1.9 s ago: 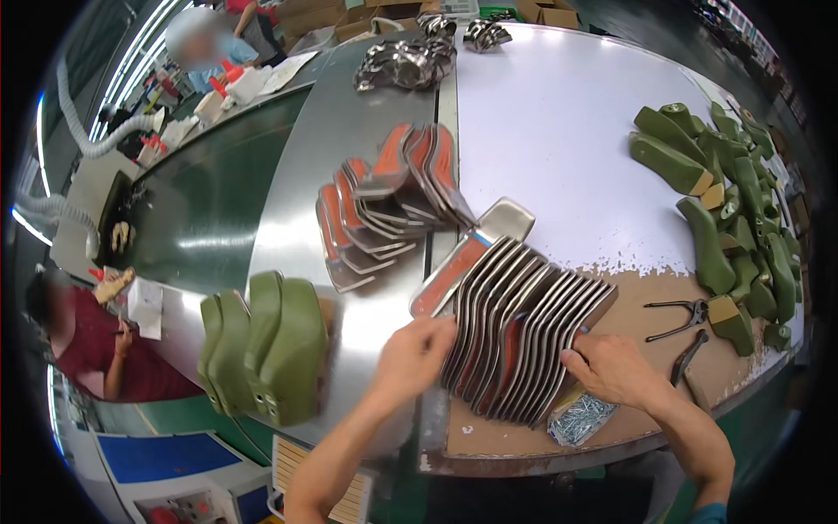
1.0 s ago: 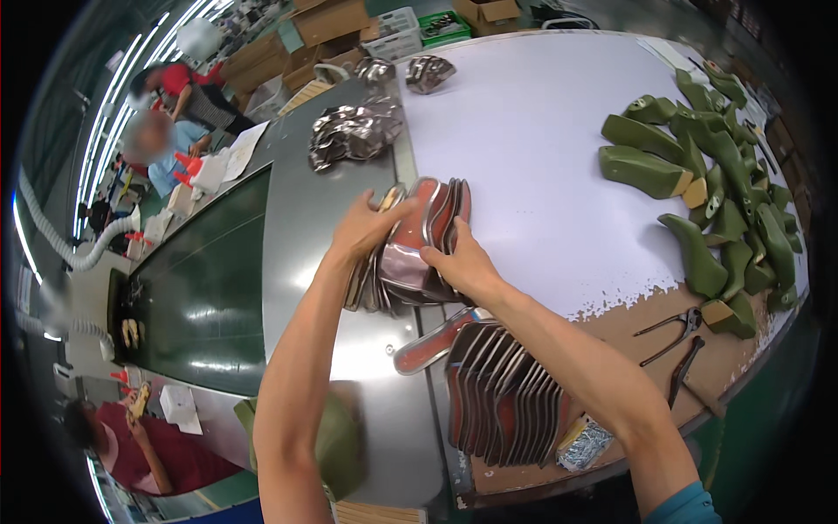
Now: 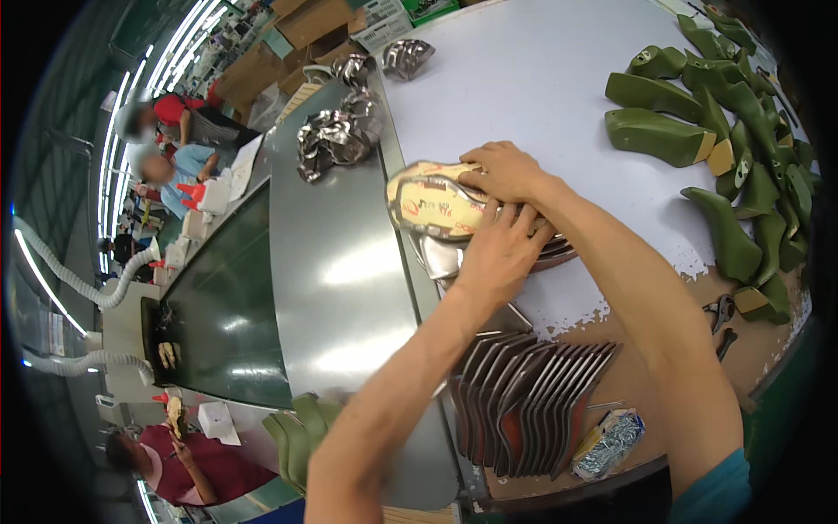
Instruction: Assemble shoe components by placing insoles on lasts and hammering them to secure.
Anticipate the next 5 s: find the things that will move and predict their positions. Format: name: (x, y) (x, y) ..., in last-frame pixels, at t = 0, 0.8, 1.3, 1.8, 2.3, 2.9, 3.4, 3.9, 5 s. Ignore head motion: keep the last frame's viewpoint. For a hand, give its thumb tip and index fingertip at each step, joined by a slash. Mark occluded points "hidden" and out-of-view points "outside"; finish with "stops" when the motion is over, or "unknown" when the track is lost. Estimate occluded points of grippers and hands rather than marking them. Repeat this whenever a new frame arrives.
loose stack of orange and silver insoles: (465, 223) (615, 265) stops
long stack of orange and silver insoles: (526, 403) (526, 403) (487, 392) (502, 408) stops
orange and silver insole: (495, 325) (495, 325) (409, 366) (393, 424) (487, 519) outside (565, 514) (572, 523) (552, 496)
green shoe last: (763, 301) (763, 301) (763, 301) (763, 301) (755, 304) (746, 317) (748, 373) outside (559, 516)
small box of nails: (608, 445) (608, 445) (608, 445) (596, 430) (591, 477) stops
left hand: (521, 262)/(550, 212) (417, 333)/(401, 309) (424, 414)/(406, 399) (389, 436)/(375, 417) (500, 516)/(488, 500) outside/(518, 514) outside/(562, 500) outside/(581, 514) (581, 463)/(575, 451)
right hand: (463, 178)/(466, 160) (652, 325)/(660, 307) (527, 418)/(539, 385) (591, 382)/(591, 370) (754, 298)/(766, 269) (738, 339)/(758, 313) (754, 377)/(750, 353) outside/(610, 508) (598, 489)/(595, 498)

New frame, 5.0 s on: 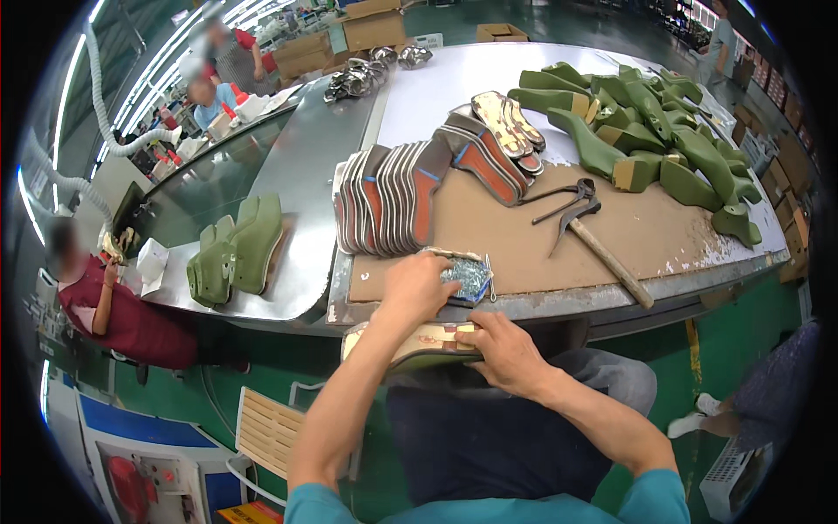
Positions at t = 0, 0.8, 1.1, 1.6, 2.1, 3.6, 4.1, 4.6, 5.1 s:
green shoe last: (419, 359) (424, 359) (441, 357) (423, 358) stops
wooden-handled hammer: (597, 249) (597, 249) (597, 249) (608, 242) (560, 303) (632, 253) (649, 277) (604, 310) (548, 329)
left hand: (449, 279)/(442, 260) (445, 270)/(443, 268) (451, 327)/(454, 319) (472, 328)/(469, 324) (471, 333)/(467, 329) (464, 359)/(449, 323) unknown
right hand: (474, 363)/(463, 333) (469, 361)/(456, 337) (494, 347)/(497, 305) (624, 281)/(617, 252) (590, 374)/(587, 331) (638, 358)/(656, 316) (624, 373)/(643, 337) (586, 390)/(609, 351) (553, 397)/(568, 356)

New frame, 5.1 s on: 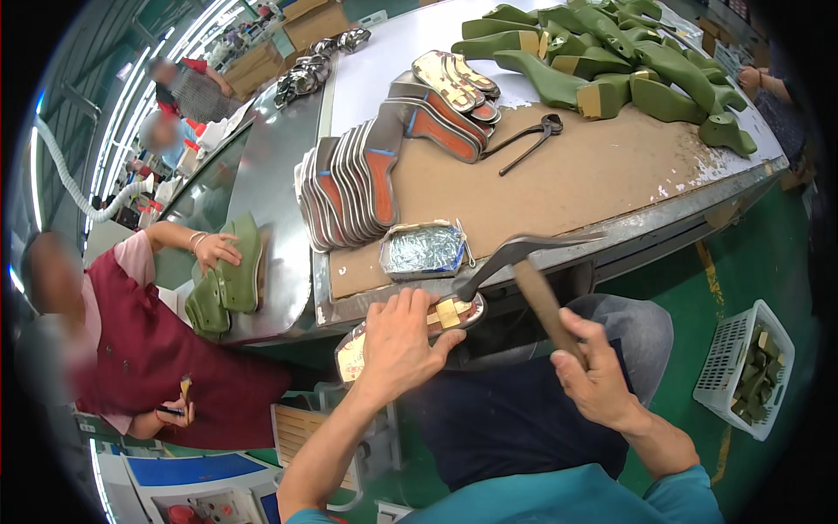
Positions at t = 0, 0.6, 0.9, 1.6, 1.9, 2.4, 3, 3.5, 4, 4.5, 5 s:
orange and silver insole: (409, 333) (413, 334) (405, 336) hidden hidden hidden (258, 271) stops
green shoe last: (412, 347) (414, 347) (409, 348) (241, 281) (244, 260) (242, 277) stops
orange and silver insole: hidden hidden hidden hidden hidden (427, 132) (451, 103) (449, 267) (436, 362) (408, 305) (500, 354)
green shoe last: (604, 96) (604, 96) (604, 96) (604, 96) (604, 96) (604, 96) (604, 96) (644, 103) (656, 98) (648, 131) (454, 368)
wooden-handled hammer: (538, 288) (509, 322) (564, 243) (647, 186) stops
left hand: (458, 335)/(433, 301) (459, 332)/(434, 295) (456, 341)/(431, 304) (256, 295)/(235, 302) (252, 273)/(228, 264) (452, 136)/(411, 124) (450, 147)/(410, 100) (499, 322)/(468, 289) (449, 379)/(448, 359) (414, 316)/(426, 304) (404, 370)/(489, 336)
right hand: (558, 361)/(566, 314) (544, 369)/(547, 337) (589, 306)/(589, 266) (577, 264)/(576, 239) (574, 275)/(574, 256) (560, 283)/(560, 269) (562, 285)/(562, 275) (605, 107)/(619, 85) (633, 113)/(633, 93) (687, 119)/(673, 111) (472, 296)/(488, 231)

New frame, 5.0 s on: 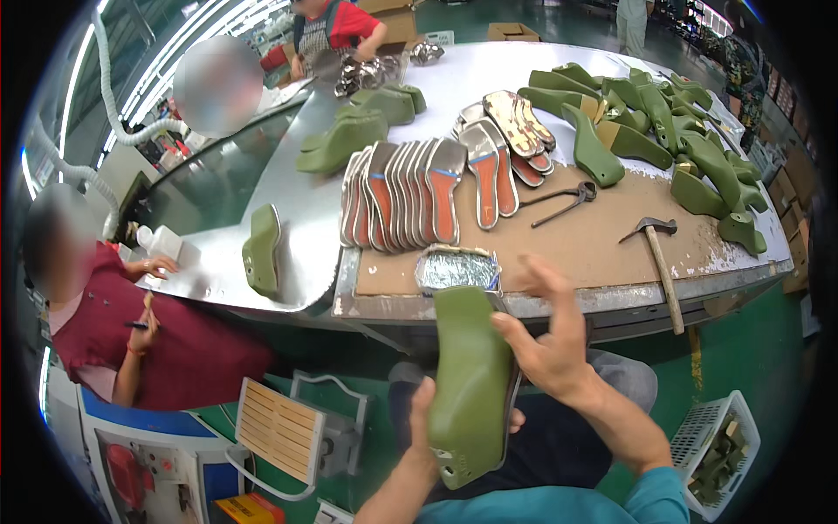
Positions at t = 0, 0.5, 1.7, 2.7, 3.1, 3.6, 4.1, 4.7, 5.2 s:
orange and silver insole: (511, 380) (442, 290) (421, 346) (418, 339) (421, 339) stops
green shoe last: (470, 384) (463, 343) (430, 328) (423, 355) stops
wooden-handled hammer: (661, 267) (661, 267) (661, 267) (661, 267) (654, 248) (620, 274) (623, 285) (541, 339) (596, 323)
left hand: (421, 377)/(501, 363) (373, 348)/(390, 238) (460, 263)/(455, 257) (467, 327)/(466, 320) (465, 331)/(457, 326) (476, 334)/(475, 326) (473, 338)/(471, 333) (477, 341)/(473, 333) (454, 370)/(456, 324)
right hand: (499, 322)/(528, 268) (516, 370)/(527, 307) (481, 356)/(462, 329) (580, 304)/(590, 268) (660, 277)/(662, 253) (628, 303)/(626, 279) (624, 342)/(628, 302) (563, 392)/(567, 356) (600, 388)/(613, 343)

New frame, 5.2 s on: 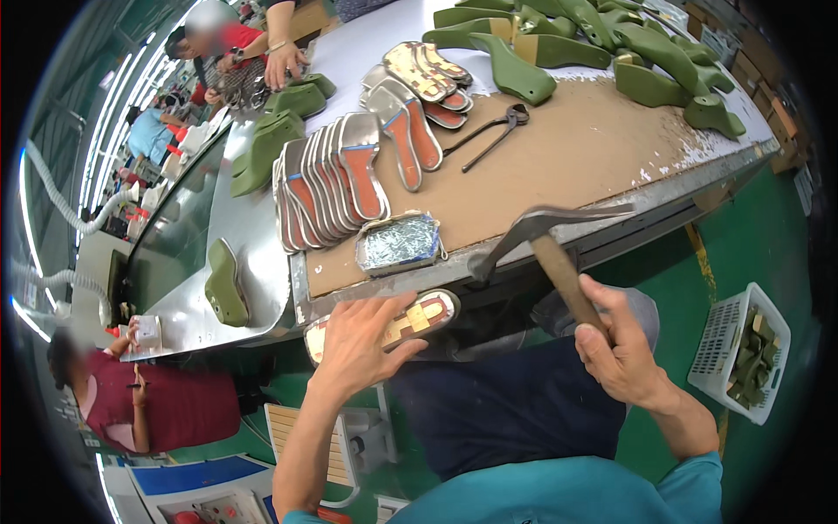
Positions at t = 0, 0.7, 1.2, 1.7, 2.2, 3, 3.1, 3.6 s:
orange and silver insole: (382, 325) (381, 326) (379, 322) (379, 327) (380, 327) (239, 303) (225, 300) (271, 279)
green shoe last: (386, 341) (383, 343) (380, 340) (380, 344) (381, 344) (241, 290) (215, 276) (251, 280)
wooden-handled hammer: (555, 262) (479, 305) (472, 298) (523, 274) (481, 311) (565, 184) stops
left hand: (420, 348)/(408, 299) (423, 339)/(414, 299) (424, 339)/(411, 301) (423, 338)/(410, 299) (425, 339)/(406, 294) (232, 293)/(211, 275) (199, 288)/(192, 289) (262, 301)/(237, 307)
right hand: (580, 336)/(583, 281) (542, 349)/(526, 303) (524, 344)/(507, 312) (541, 346)/(549, 294) (520, 358)/(515, 314) (587, 232)/(580, 188) stops

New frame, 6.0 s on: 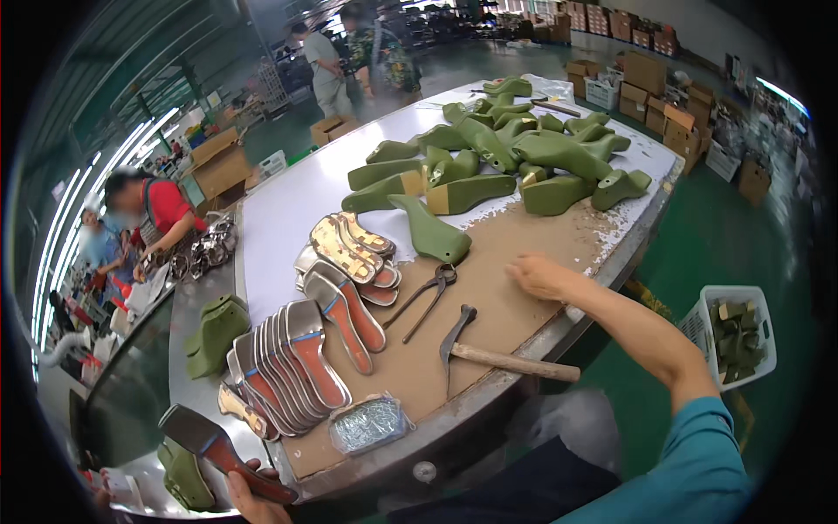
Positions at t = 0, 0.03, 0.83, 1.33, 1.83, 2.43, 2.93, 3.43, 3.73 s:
orange and silver insole: (225, 453) (225, 458) (324, 462) (362, 454) (347, 484) (368, 489) (375, 487) stops
green shoe last: (431, 231) (431, 231) (418, 237) (382, 493) (377, 502) (386, 507) (386, 506) (397, 505) (386, 507)
left hand: (236, 469)/(241, 456) (235, 475)/(242, 463) (350, 488)/(343, 469) (343, 494)/(360, 455) (303, 511)/(278, 483) (372, 421)/(364, 410) (358, 420)/(353, 412) (399, 474)/(391, 466) (414, 466)/(412, 461)
right hand: (507, 272)/(511, 271) (512, 271)/(520, 270) (446, 254)/(432, 267) (439, 515)/(403, 463) (426, 482)/(396, 463) (433, 485)/(399, 477) (431, 486)/(397, 478) (442, 485)/(412, 463) (523, 377)/(499, 357)

